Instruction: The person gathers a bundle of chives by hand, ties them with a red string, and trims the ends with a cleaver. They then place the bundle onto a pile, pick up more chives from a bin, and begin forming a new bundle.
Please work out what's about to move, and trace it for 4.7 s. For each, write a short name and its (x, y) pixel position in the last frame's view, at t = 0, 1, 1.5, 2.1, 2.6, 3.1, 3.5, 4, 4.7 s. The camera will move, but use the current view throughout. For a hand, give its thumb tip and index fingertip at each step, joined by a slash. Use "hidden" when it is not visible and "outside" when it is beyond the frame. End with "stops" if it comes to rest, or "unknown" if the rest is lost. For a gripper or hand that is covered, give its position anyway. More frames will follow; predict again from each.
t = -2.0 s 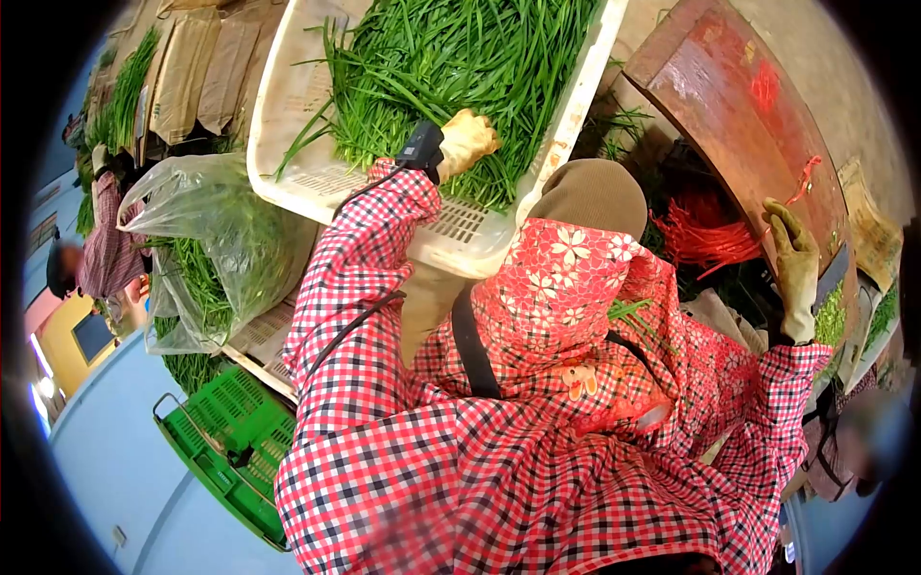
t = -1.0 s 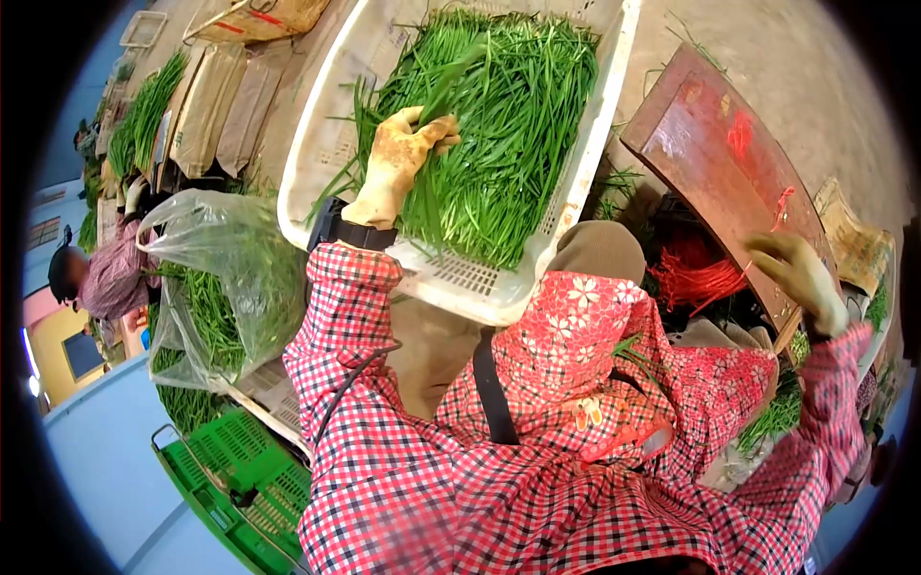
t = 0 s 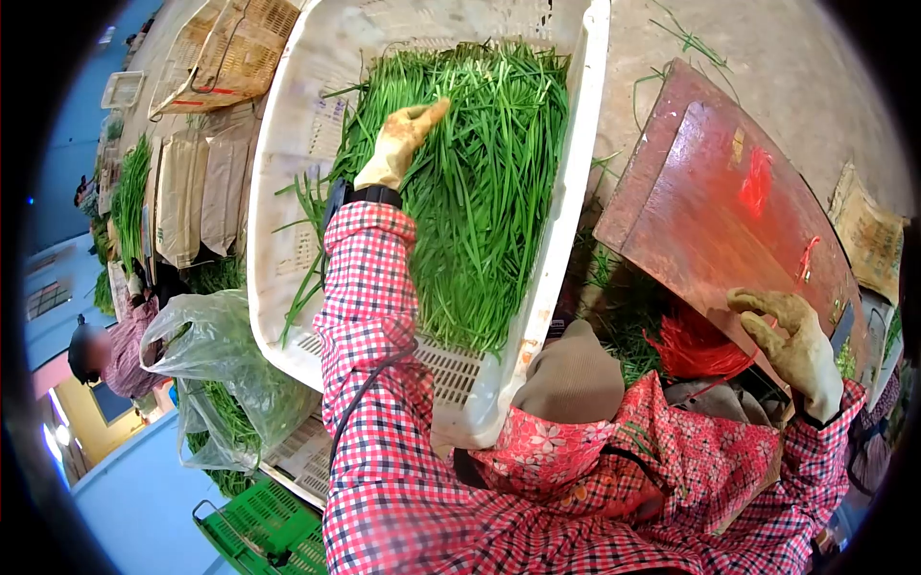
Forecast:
bunch of green chives: hidden hidden hidden (532, 138) (514, 146) (496, 158) (503, 177) (527, 194) (453, 368)
left hand: (442, 104)/(428, 112) (544, 114)/(500, 79) (533, 101)/(484, 78) (523, 91)/(513, 88) (513, 95)/(462, 85) (504, 160)/(471, 140) (516, 181)/(515, 147) (552, 199)/(524, 151) (516, 245)/(546, 256)
right hand: (748, 325)/(742, 303) (715, 279)/(708, 263) (720, 279)/(711, 265) (720, 277)/(710, 267) (741, 250)/(740, 206) (668, 182)/(658, 55) (463, 205)/(480, 75) (470, 154)/(492, 101) (434, 419)/(382, 369)

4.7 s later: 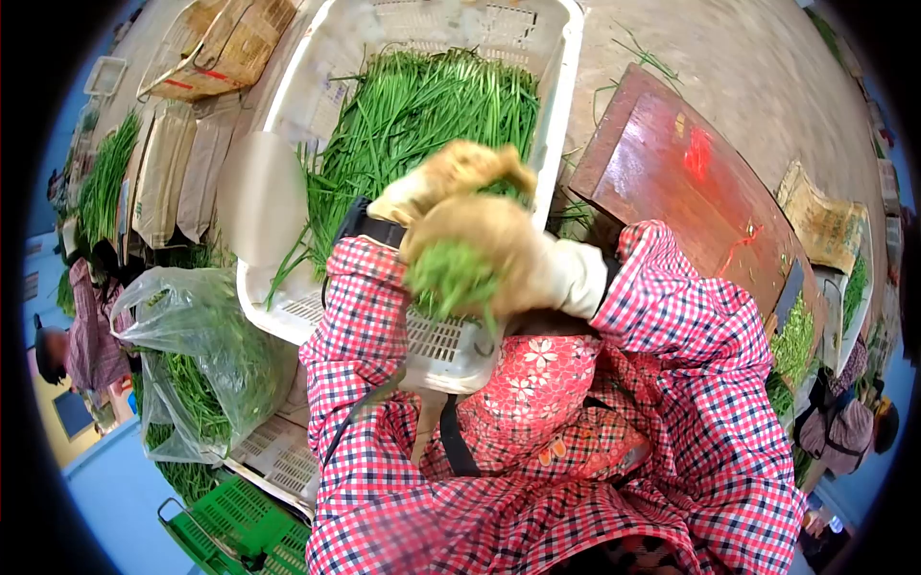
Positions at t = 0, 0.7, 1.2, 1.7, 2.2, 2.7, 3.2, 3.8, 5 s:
bunch of green chives: (468, 252) (850, 229) (720, 441) (733, 406) (744, 306) (828, 312) (867, 292) (843, 241) (849, 238)
left hand: (514, 163)/(530, 180) (270, 417)/(393, 287) (663, 457)/(728, 405) (708, 444)/(730, 405) (738, 330)/(746, 311) (778, 366)/(791, 324) (827, 335)/(840, 310) (822, 253)/(825, 231) (823, 269)/(823, 233)

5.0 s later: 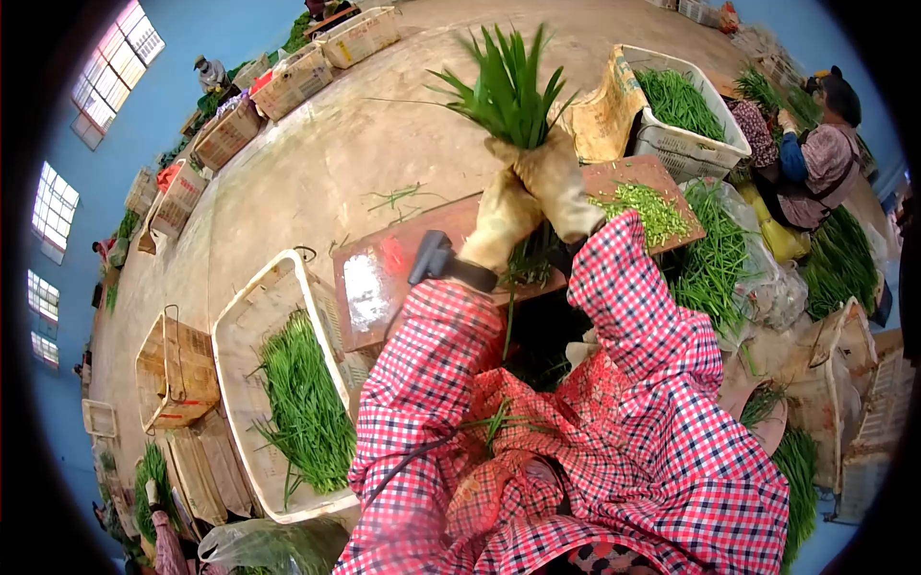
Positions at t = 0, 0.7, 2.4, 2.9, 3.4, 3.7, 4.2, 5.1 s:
bunch of green chives: (521, 144) (525, 209) (516, 186) (525, 192) (514, 223) (501, 258) (448, 249) (448, 307)
left hand: (555, 195)/(529, 169) (506, 204)/(478, 149) (420, 269)/(415, 271) (422, 223)/(400, 203) unknown
right hand: (488, 145)/(504, 117) (505, 138)/(503, 125) (499, 108)/(498, 102) (498, 135)/(498, 112) unknown

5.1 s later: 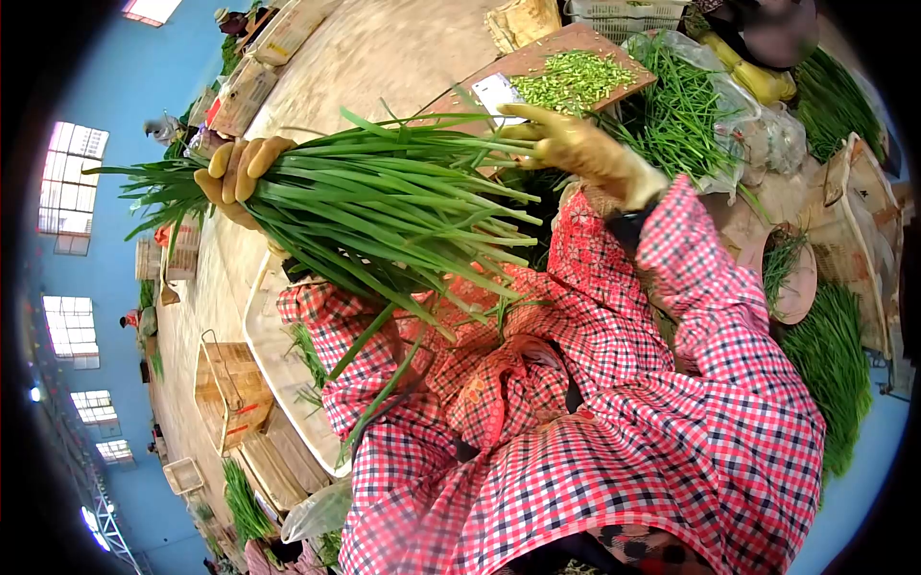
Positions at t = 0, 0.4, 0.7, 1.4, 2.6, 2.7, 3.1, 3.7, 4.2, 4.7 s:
bunch of green chives: (353, 194) (369, 221) (356, 224) (373, 239) hidden hidden hidden hidden hidden hidden
left hand: (190, 178)/(210, 180) (210, 200)/(227, 199) (211, 220)/(230, 218) (225, 240)/(242, 238) unknown
right hand: (536, 143)/(509, 117) (547, 184)/(530, 200) (594, 217)/(582, 189) (559, 162)/(550, 178) (595, 185)/(571, 169) (558, 203)/(535, 175) (528, 256)/(523, 234) (514, 222)/(495, 202) (515, 192)/(490, 176) (554, 164)/(530, 165)

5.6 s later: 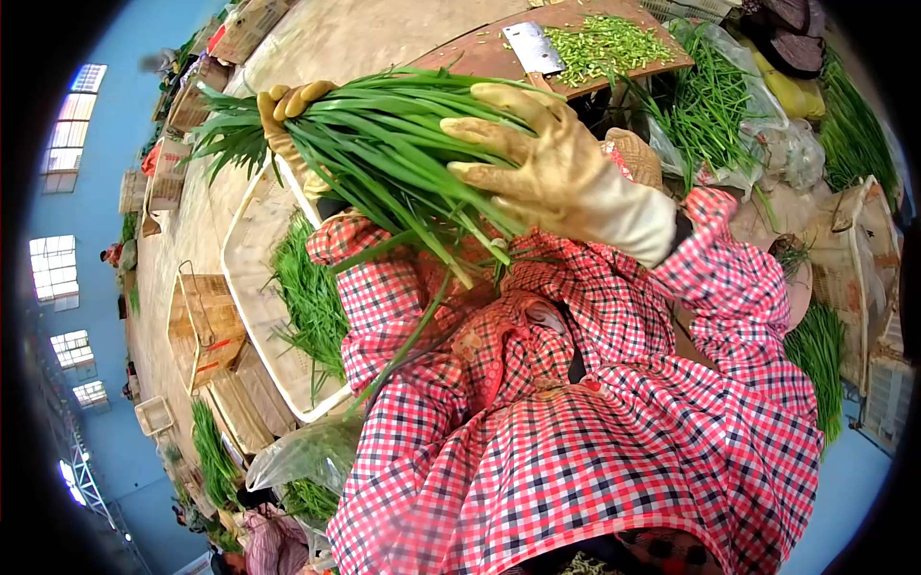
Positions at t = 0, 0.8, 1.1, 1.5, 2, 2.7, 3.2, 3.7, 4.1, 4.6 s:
bunch of green chives: (396, 141) (379, 138) (369, 134) (372, 136) (373, 129) (385, 124) (374, 130) (393, 151) (407, 149) (406, 152)
left hand: (260, 98)/(272, 101) (272, 82)/(284, 89) (265, 91)/(278, 98) (262, 98)/(275, 101) (258, 100)/(273, 101) (266, 91)/(278, 96) (259, 96)/(274, 101) (281, 92)/(294, 93) (294, 92)/(310, 89) (302, 88)/(312, 93)
right hand: (509, 187)/(479, 164) (521, 194)/(523, 184) (500, 256)/(459, 229) (504, 291)/(488, 275) (466, 159)/(474, 128) (601, 213)/(612, 188) (580, 147)/(574, 138) (516, 135)/(497, 114) (572, 129)/(564, 116) (510, 147)/(497, 103)

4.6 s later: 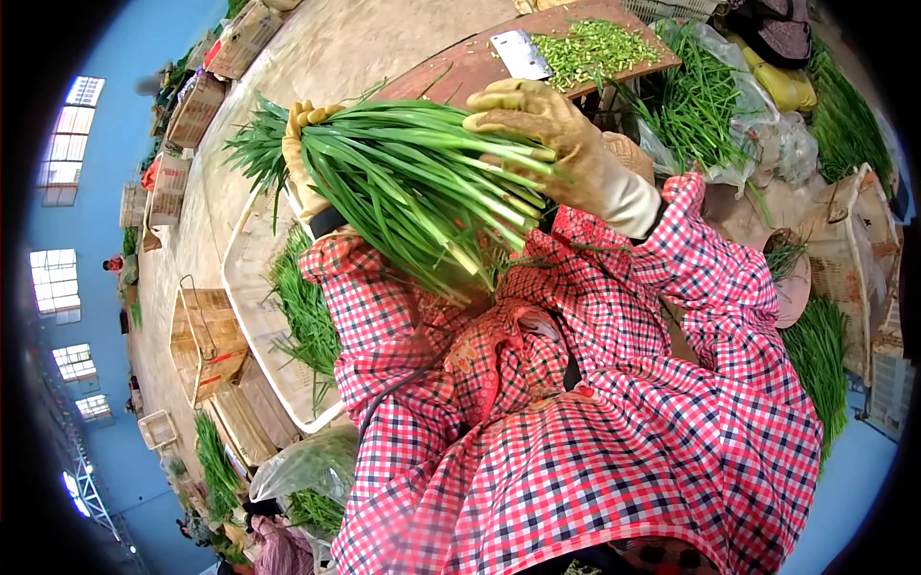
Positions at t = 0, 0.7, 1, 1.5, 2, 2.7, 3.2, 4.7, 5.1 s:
bunch of green chives: (396, 170) (397, 175) (396, 179) (411, 180) (401, 176) (375, 162) (359, 143) (309, 106) (302, 116)
left hand: (292, 110)/(302, 114) (292, 121)/(302, 121) (280, 130)/(291, 133) (297, 111)/(308, 118) (287, 129)/(299, 128) (266, 136)/(279, 139) (250, 142)/(260, 138) (201, 95)/(209, 86) (193, 98)/(201, 91)
right hand: (494, 164)/(479, 122) (544, 180)/(522, 169) (581, 193)/(586, 155) (551, 220)/(580, 217) (538, 202)/(527, 185) (491, 234)/(468, 215) (464, 209)/(473, 179) (423, 244)/(405, 188) (485, 290)/(476, 249)

